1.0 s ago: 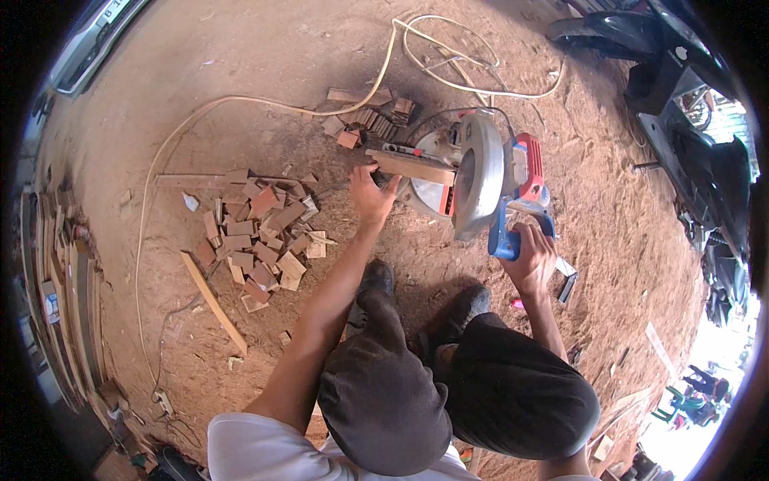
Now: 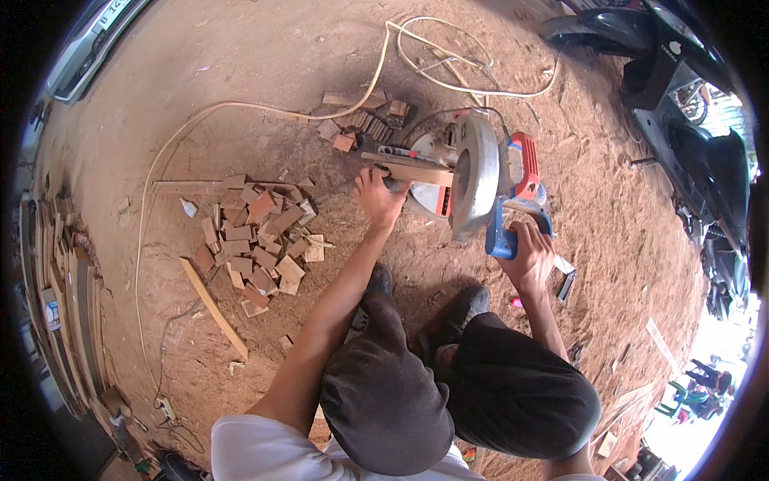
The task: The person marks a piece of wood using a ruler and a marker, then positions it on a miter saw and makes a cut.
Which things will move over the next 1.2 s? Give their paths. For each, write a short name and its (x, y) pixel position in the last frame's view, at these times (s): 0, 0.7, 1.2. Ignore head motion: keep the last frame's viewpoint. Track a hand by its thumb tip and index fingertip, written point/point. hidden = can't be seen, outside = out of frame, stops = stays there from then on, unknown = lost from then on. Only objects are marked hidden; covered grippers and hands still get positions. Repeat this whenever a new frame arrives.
left hand: (410, 182)/(385, 175) (418, 183)/(407, 174) (418, 183)/(410, 173)

